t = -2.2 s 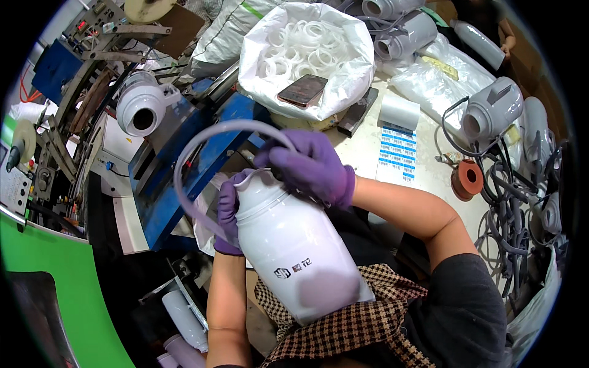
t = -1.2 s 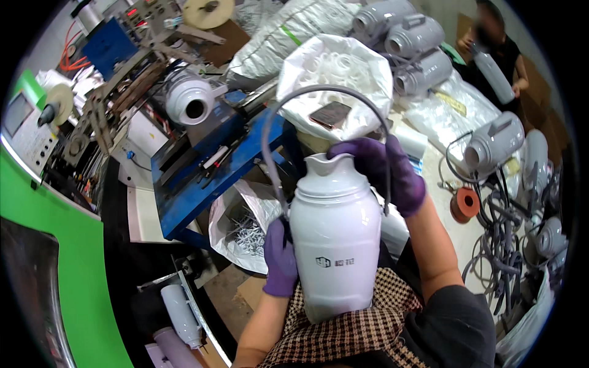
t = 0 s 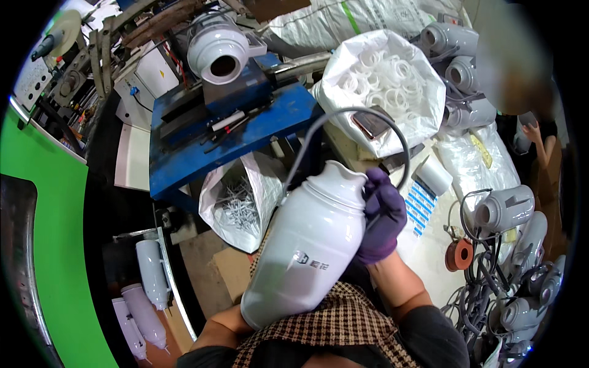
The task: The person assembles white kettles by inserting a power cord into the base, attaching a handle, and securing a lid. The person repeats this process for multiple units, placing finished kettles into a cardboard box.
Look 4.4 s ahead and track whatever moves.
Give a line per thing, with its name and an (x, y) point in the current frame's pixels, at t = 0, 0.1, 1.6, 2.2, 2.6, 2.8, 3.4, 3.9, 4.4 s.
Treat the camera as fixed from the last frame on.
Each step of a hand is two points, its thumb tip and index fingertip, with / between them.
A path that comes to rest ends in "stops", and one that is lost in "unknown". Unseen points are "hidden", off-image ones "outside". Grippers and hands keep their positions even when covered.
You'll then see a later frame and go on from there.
white kettle body: (308, 247) (310, 247) hidden (482, 157) stops
white kettle body: (152, 272) (152, 272) (149, 267) (222, 281) (242, 268) (233, 257) (231, 225) (231, 253) (234, 271)
gray arched handle: (354, 109) (352, 107) hidden (448, 180) stops
left hand: (318, 269)/(323, 256) (319, 270)/(324, 256) (152, 287)/(156, 292) (255, 288)/(231, 256) (274, 275)/(257, 254) (279, 273)/(271, 254) (248, 237)/(212, 207) (247, 278)/(214, 253) (256, 275)/(227, 247)
right hand: (387, 188)/(373, 206) (390, 174)/(373, 172) (474, 190)/(475, 175) (254, 271)/(248, 254) (273, 294)/(256, 274) (275, 289)/(269, 278) (297, 242)/(283, 221) (402, 80)/(405, 71) (281, 275)/(279, 266)

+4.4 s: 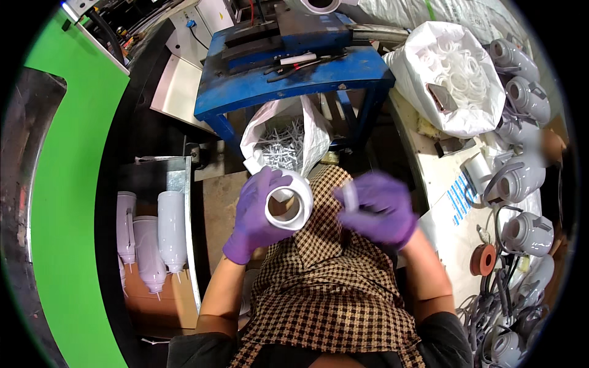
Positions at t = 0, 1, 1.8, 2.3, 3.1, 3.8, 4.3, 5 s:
white kettle body: (288, 198) (269, 193) (250, 197) (324, 174) (352, 199) (312, 199) (203, 105) outside
white kettle body: (320, 5) (320, 5) (320, 5) (320, 5) (320, 5) (320, 5) (350, 34) (412, 229)
small blue sticker: hidden hidden hidden hidden (426, 179) (340, 140) hidden hidden
left hand: (300, 215)/(284, 172) (322, 216)/(315, 168) (257, 207)/(203, 173) (312, 287)/(327, 268) (327, 265)/(339, 281) (278, 263)/(250, 224) (198, 198)/(167, 172) (327, 25)/(341, 5)
right hand: (342, 214)/(343, 203) (308, 219)/(306, 211) (347, 224)/(349, 198) (391, 179)/(391, 151) (434, 180)/(432, 178) (354, 124)/(370, 98) (368, 113)/(385, 96) (428, 239)/(434, 212)

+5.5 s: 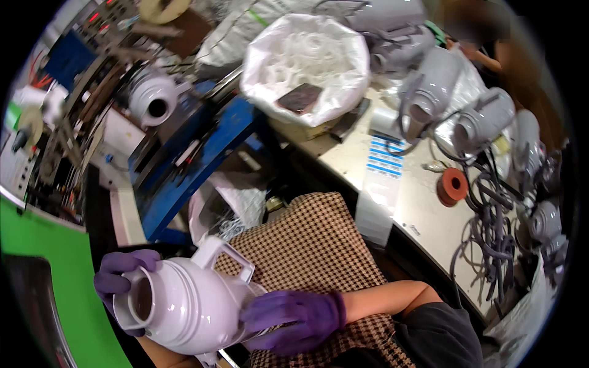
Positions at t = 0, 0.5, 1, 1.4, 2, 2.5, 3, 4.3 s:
white kettle body: (189, 304) (187, 285) (274, 265) (282, 258) (266, 254) (261, 249) (279, 244) (265, 257)
gray arched handle: hidden hidden hidden hidden (241, 124) (239, 124) (294, 136) (204, 137)
left hand: (150, 329)/(138, 291) (119, 292)/(118, 252) (220, 194)/(229, 194) (230, 190)/(244, 190) (219, 190)/(223, 175) (198, 202)/(215, 215) (253, 209)/(242, 213) (204, 182)/(237, 181)
right hand: (275, 346)/(256, 332) (302, 304)/(293, 301) (470, 204)/(471, 190) (518, 172)/(518, 169) (285, 187)/(279, 175) (285, 180)/(275, 176) (276, 167)/(266, 138) (267, 158)/(254, 176)

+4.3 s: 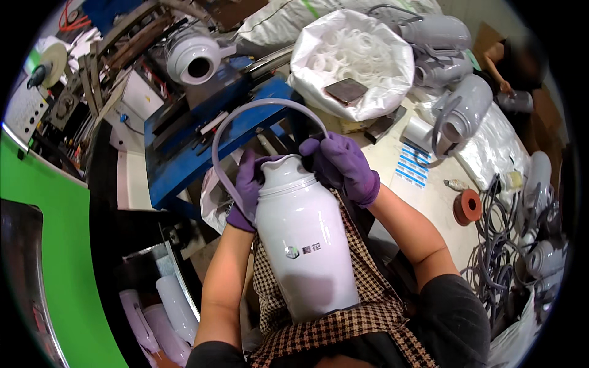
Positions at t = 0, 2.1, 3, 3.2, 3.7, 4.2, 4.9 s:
white kettle body: (304, 241) hidden (508, 133) stops
white kettle body: (176, 308) (162, 306) (228, 258) (221, 262) (225, 230) (230, 232) (224, 230)
gray arched handle: (256, 104) hidden (497, 163) stops
smartphone: (346, 90) (346, 90) (346, 90) (346, 90) (346, 90) (363, 98) (289, 120)
left hand: (242, 151)/(278, 157) (180, 314)/(185, 318) (266, 255)/(209, 221) (277, 265)/(251, 226) (259, 235)/(228, 212) (272, 250)/(235, 234) (272, 249)/(236, 234)
right hand: (326, 140)/(306, 155) (445, 148)/(440, 131) (273, 265)/(257, 246) (283, 278)/(265, 253) (293, 256)/(274, 232) (382, 114)/(349, 87) (285, 108)/(267, 109)

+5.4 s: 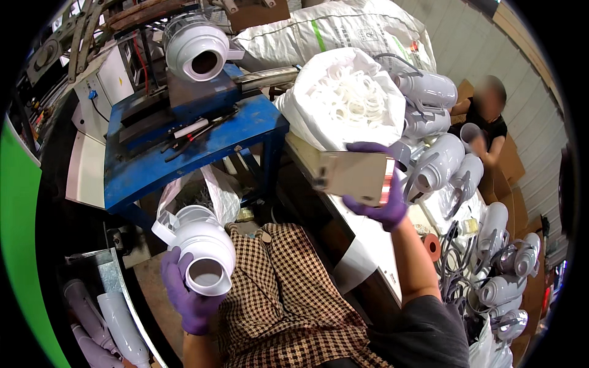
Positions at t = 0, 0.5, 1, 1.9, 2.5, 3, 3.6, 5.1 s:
white kettle body: (202, 248) (207, 247) (209, 246) (210, 243) (213, 242) stops
smartphone: (354, 177) (406, 143) (406, 125) (414, 134) (396, 154) (392, 152) (385, 158) (395, 153)
left hand: (217, 277)/(188, 256) (226, 276)/(192, 256) (225, 270)/(196, 250) (233, 266)/(199, 244) (232, 264)/(202, 243) (228, 264)/(203, 241) (232, 266)/(208, 243) (230, 264)/(207, 238)
right hand: (344, 199)/(361, 148) (398, 137)/(411, 131) (393, 131)/(406, 121) (409, 138)/(400, 123) (394, 142)/(387, 134) (396, 134)/(388, 124) (389, 155)/(382, 136) (392, 148)/(397, 145)

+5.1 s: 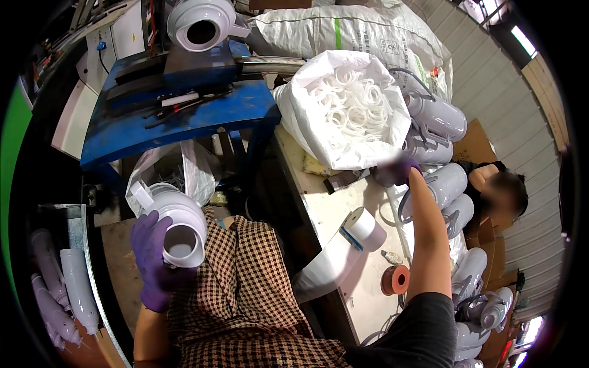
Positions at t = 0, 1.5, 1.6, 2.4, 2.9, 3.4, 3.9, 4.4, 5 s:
white kettle body: (176, 224) (163, 238) (162, 238) (146, 252) (157, 266) (151, 267) (157, 260) (161, 259) (151, 259)
translucent white ring: hidden hidden hidden hidden (387, 100) (172, 275) hidden hidden hidden
left hand: (188, 251)/(167, 221) (178, 257)/(146, 225) (178, 257)/(144, 225) (160, 269)/(127, 233) (177, 276)/(147, 242) (185, 284)/(152, 238) (201, 288)/(183, 254) (205, 286)/(189, 252) (199, 281)/(193, 250)
right hand: (384, 166)/(390, 164) (379, 170)/(394, 153) (375, 173)/(388, 154) (352, 120)/(365, 114) (369, 106)/(379, 105) (182, 286)/(173, 280) (185, 291)/(188, 281) (190, 283)/(187, 277) (197, 277)/(193, 271)

